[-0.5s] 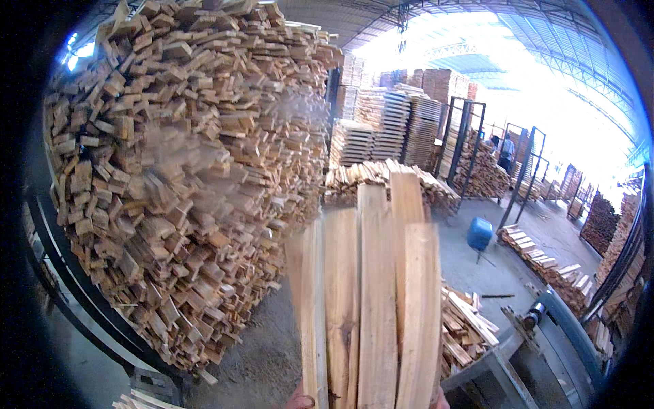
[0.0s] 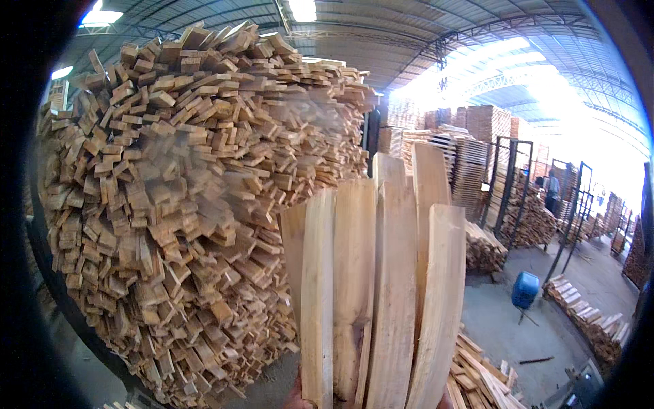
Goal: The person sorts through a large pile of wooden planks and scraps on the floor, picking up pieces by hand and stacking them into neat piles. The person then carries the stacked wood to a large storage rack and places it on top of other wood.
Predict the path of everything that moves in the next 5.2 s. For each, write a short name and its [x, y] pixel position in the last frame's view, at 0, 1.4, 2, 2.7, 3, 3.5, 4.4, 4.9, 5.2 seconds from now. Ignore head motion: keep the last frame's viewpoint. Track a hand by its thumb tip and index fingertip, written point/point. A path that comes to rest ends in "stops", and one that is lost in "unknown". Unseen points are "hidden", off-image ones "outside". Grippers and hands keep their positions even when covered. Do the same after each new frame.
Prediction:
bundle of wooden planks: [370, 286] [324, 205] [382, 152] hidden hidden hidden hidden hidden hidden
pale wooden plank: hidden hidden hidden hidden hidden [330, 380] [338, 404] [376, 335] [384, 294]
orange-tinted wooden plank: hidden hidden hidden hidden hidden [363, 354] [366, 348] [387, 295] [394, 267]
right hand: outside/[431, 373] [384, 284]/[375, 261] [421, 213]/[422, 192] [348, 190]/[343, 187] [346, 248]/[340, 250] [391, 391]/[392, 390] [371, 384]/[374, 378] [388, 350]/[390, 350] [380, 336]/[397, 325]

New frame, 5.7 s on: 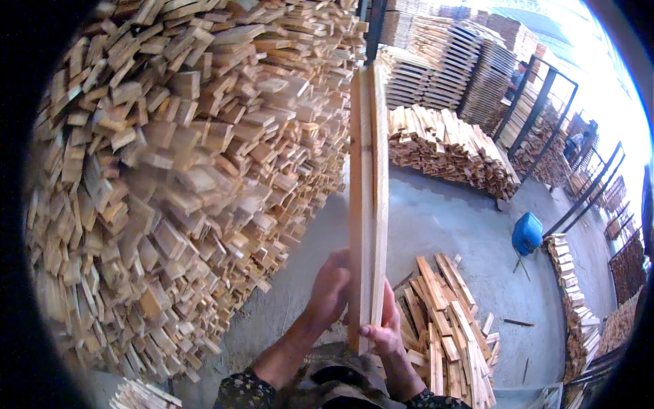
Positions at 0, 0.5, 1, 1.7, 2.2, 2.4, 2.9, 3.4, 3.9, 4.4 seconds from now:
pale wooden plank: [360, 204] [343, 210] [250, 216] [216, 218] [140, 169] [101, 134] hidden hidden hidden hidden
orange-tinted wooden plank: [379, 204] [372, 193] [333, 203] [215, 214] [131, 158] [77, 126] hidden hidden hidden hidden
left hand: [356, 275]/[354, 259] [338, 281]/[324, 256] [269, 287]/[297, 261] [248, 340]/[255, 302] [230, 297]/[176, 256] [167, 312]/[113, 235] [124, 377]/[103, 357] [152, 384]/[148, 373] [264, 329]/[265, 323] [377, 354]/[381, 349]
right hand: [367, 332]/[376, 280] [372, 342]/[355, 298] [331, 361]/[327, 291] [283, 360]/[278, 313] [289, 331]/[279, 290] [246, 339]/[228, 287] unknown

